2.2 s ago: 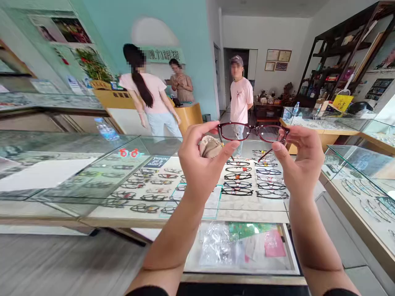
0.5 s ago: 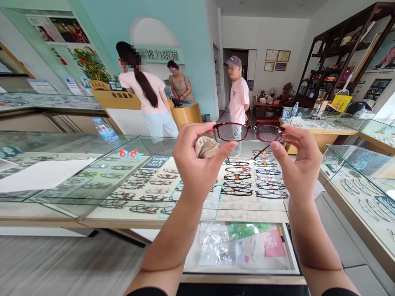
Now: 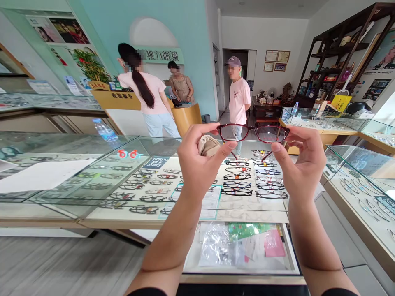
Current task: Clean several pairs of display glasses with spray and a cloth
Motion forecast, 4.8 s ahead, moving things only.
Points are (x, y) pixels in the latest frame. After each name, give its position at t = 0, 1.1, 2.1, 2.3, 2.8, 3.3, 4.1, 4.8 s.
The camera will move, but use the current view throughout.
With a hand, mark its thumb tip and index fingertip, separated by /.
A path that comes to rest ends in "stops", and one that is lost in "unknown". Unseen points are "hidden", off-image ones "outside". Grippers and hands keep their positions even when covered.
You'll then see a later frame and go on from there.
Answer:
dark red framed glasses: (252, 133) (248, 132) (250, 133) (252, 134) (252, 135) (253, 135) (252, 139) (262, 164)
beige cleaning cloth: (209, 146) (209, 148) (210, 149) (211, 150) (212, 150) (215, 148) (215, 156) (228, 182)
left hand: (239, 141)/(220, 127) (239, 141)/(213, 120) (240, 145)/(213, 118) (241, 146)/(215, 120) (242, 148)/(217, 120) (244, 151)/(219, 119) (237, 143)/(214, 132) (246, 152)/(245, 157)
right hand: (272, 144)/(284, 130) (268, 145)/(283, 127) (291, 137)/(287, 128) (292, 136)/(289, 130) (294, 134)/(288, 132) (294, 134)/(287, 132) (291, 134)/(277, 136) (250, 168)/(244, 155)

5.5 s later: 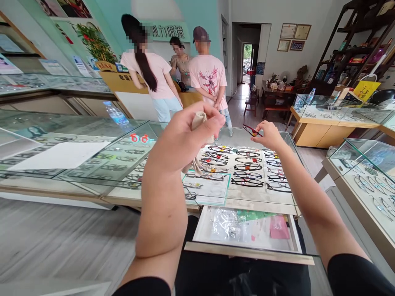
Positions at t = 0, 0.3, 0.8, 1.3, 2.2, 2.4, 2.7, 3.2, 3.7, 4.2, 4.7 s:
dark red framed glasses: (252, 131) (245, 136) (245, 144) (248, 145) stops
thin round brown framed glasses: (210, 178) (210, 178) (210, 178) (214, 177) (270, 121) (285, 115) (299, 112) (292, 134) (286, 129) (277, 129) (284, 133)
beige cleaning cloth: (199, 123) (193, 156) (195, 175) (202, 164) (226, 123) (242, 126) (249, 130) (248, 144) (247, 139) (246, 139) (249, 143)
left hand: (231, 118)/(217, 128) (216, 154)/(206, 160) (208, 174)/(201, 177) (208, 176)/(209, 177) (258, 123)/(243, 132) (277, 115)/(261, 128) (282, 122)/(270, 131) (284, 145)/(269, 143) (280, 136)/(266, 138) (271, 137)/(261, 139) (273, 142)/(265, 145)
right hand: (252, 138)/(255, 135) (249, 142)/(251, 138) (245, 148)/(249, 141) (246, 142)/(248, 139) (287, 124)/(304, 157) (296, 127)/(298, 146) (279, 133)/(280, 139) (275, 147)/(275, 156) (273, 149)/(271, 153) (308, 131)/(304, 132) (275, 140)/(310, 113)

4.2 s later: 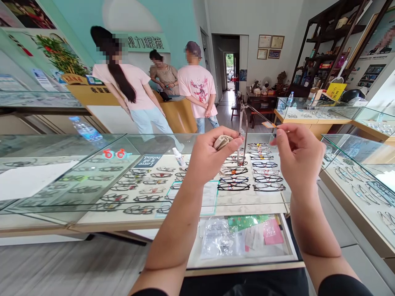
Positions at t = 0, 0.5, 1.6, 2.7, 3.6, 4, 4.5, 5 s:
thin round brown framed glasses: (246, 132) (250, 134) (240, 124) (267, 130) (268, 128) (257, 132) (237, 145) (242, 143)
beige cleaning cloth: (223, 143) (226, 147) (217, 141) (171, 162) (184, 157) (192, 154) (206, 167) (216, 165)
small white spray bottle: (179, 158) (179, 158) (179, 158) (179, 158) (173, 149) (173, 127) (190, 141) (200, 140)
left hand: (245, 139)/(238, 142) (248, 144)/(242, 148) (240, 131)/(234, 134) (160, 139)/(156, 133) (187, 144)/(181, 143) (164, 105)/(185, 135) (183, 108)/(200, 153) (195, 101)/(210, 141)
right hand: (279, 131)/(276, 131) (250, 141)/(277, 114) (243, 153)/(241, 132) (253, 148)/(248, 134) (255, 149)/(250, 135) (249, 149)/(243, 144) (239, 160)/(228, 156) (241, 157)/(232, 152)

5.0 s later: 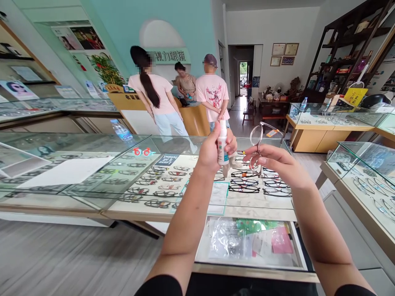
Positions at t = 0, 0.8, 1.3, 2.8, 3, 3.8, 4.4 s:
thin round brown framed glasses: (258, 146) (253, 153) (262, 140) (263, 141) (264, 142) (264, 139) (266, 138)
beige cleaning cloth: (230, 166) hidden hidden hidden hidden (239, 164) (244, 162)
small white spray bottle: (222, 142) (235, 152) (243, 162) (195, 154) (199, 157) stops
left hand: (215, 109)/(225, 144) (243, 133)/(234, 163) (257, 149)/(234, 173) (203, 155)/(197, 153) (205, 148)/(194, 149) (243, 146)/(234, 123) (246, 141)/(235, 124)
right hand: (254, 160)/(245, 155) (254, 167)/(242, 166) (261, 150)/(247, 145) (264, 152)/(250, 148) (265, 153)/(250, 149) (265, 150)/(251, 144) (262, 148)/(251, 140)

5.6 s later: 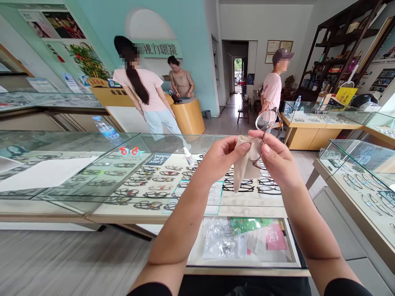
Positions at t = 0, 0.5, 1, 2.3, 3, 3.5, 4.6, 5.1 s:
thin round brown framed glasses: (264, 133) (263, 133) (263, 131) (262, 132) (265, 129) hidden (269, 131) (251, 142)
beige cleaning cloth: (245, 160) (249, 166) (252, 166) (249, 162) (255, 155) (254, 164) (249, 162) (231, 158)
left hand: (256, 143)/(246, 152) (255, 143)/(255, 159) (261, 161)/(260, 156) (263, 143)/(256, 155) (275, 162)/(261, 157) (261, 145)/(257, 162) (249, 135)/(246, 155) (222, 120)/(230, 142)
right hand: (260, 144)/(247, 133) (260, 148)/(245, 136) (261, 147)/(246, 139) (265, 150)/(238, 138) (264, 136)/(249, 140) unknown

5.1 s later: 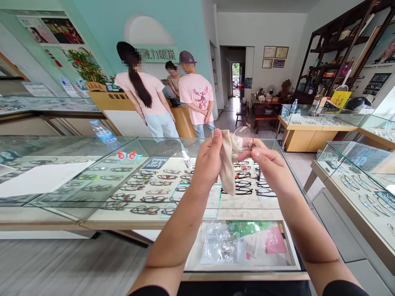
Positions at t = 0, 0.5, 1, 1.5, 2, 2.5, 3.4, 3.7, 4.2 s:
thin round brown framed glasses: (248, 145) (237, 152) (242, 153) (245, 156) (242, 155) (237, 153) (245, 155) stops
beige cleaning cloth: (229, 160) (226, 158) (229, 159) (233, 157) (233, 165) (228, 166) (235, 166) stops
left hand: (220, 124)/(228, 145) (217, 124)/(225, 138) (246, 140)/(238, 146) (254, 157)/(241, 153) (253, 151)/(239, 154) (245, 142)/(225, 159) (249, 157)/(245, 152) (252, 155)/(245, 151) (248, 141)/(244, 151)
right hand: (251, 150)/(237, 160) (237, 160)/(227, 173) (243, 156)/(233, 171) (244, 152)/(236, 168) (242, 156)/(237, 176) (239, 160)/(235, 179) (246, 153)/(243, 173) (245, 153)/(242, 173) (243, 156)/(237, 176)

